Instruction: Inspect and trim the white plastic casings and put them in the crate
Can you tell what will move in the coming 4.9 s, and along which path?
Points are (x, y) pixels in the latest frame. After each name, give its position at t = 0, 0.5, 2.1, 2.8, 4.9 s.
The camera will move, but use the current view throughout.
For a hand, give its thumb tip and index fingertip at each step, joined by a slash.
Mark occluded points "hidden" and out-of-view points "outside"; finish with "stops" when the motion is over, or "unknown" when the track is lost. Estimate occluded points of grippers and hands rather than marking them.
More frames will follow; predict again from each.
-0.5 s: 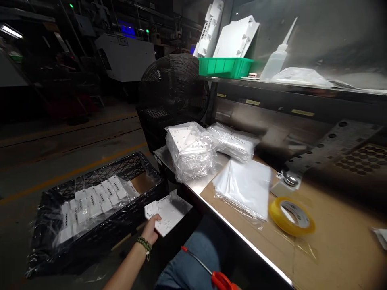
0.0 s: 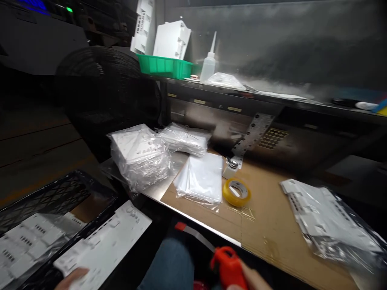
white plastic casing: (148, 232) (175, 231) (272, 238) hidden (309, 245)
clear plastic bag: hidden hidden (204, 176) (204, 179) (300, 228)

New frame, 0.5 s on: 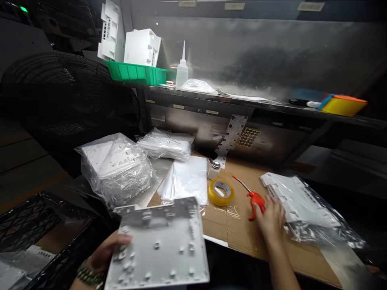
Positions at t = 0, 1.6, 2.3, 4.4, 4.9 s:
white plastic casing: (160, 244) (255, 232) hidden (279, 234) (216, 200)
clear plastic bag: hidden (189, 181) (188, 183) (272, 219) (222, 198)
left hand: (131, 236)/(130, 236) (178, 198)/(177, 196) (181, 186)/(179, 185) (248, 249)/(271, 215) unknown
right hand: (250, 196)/(260, 196) (285, 241)/(272, 238) unknown

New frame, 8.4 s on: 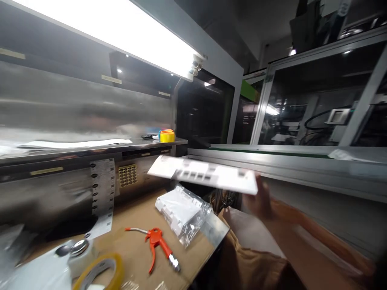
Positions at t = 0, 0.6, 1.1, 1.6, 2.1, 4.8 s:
white plastic casing: (203, 173) outside outside outside outside hidden
right hand: (240, 181)/(238, 173) outside outside outside outside outside

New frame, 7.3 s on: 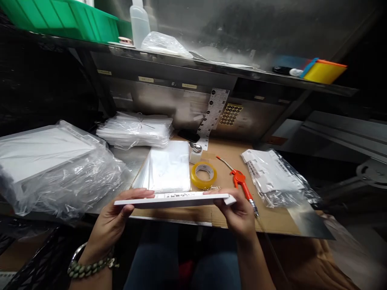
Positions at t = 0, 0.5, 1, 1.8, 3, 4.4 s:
white plastic casing: (174, 200) (182, 200) (188, 203) (148, 188) (152, 175) (169, 184)
small white wipe: (230, 199) (238, 208) (240, 207) (209, 151) (204, 144) (181, 187)
left hand: (131, 203)/(143, 194) (141, 205)/(150, 203) (141, 212)/(151, 207) (121, 202)/(128, 182) (126, 188)/(131, 174) (147, 196)/(147, 181)
right hand: (216, 202)/(216, 195) (223, 207)/(223, 204) (224, 208)/(226, 205) (200, 153)/(204, 148) (201, 144)/(202, 145) (184, 195)/(180, 189)

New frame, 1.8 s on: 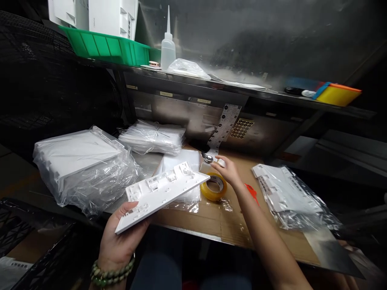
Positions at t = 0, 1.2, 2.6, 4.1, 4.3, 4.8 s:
white plastic casing: (162, 193) (166, 181) (182, 191) (174, 189) (173, 191) (164, 199)
small white wipe: (221, 163) (217, 155) (197, 196) (160, 231) (180, 220) (222, 201)
left hand: (139, 205)/(144, 186) (144, 192)/(147, 178) (162, 201)/(161, 186) (171, 197)/(163, 176) (168, 198)/(158, 176) (137, 219)/(136, 189)
right hand: (212, 163)/(216, 159) (214, 155)/(215, 156) (199, 204)/(196, 197) (169, 235)/(164, 231) (185, 226)/(181, 221) (226, 207)/(224, 203)

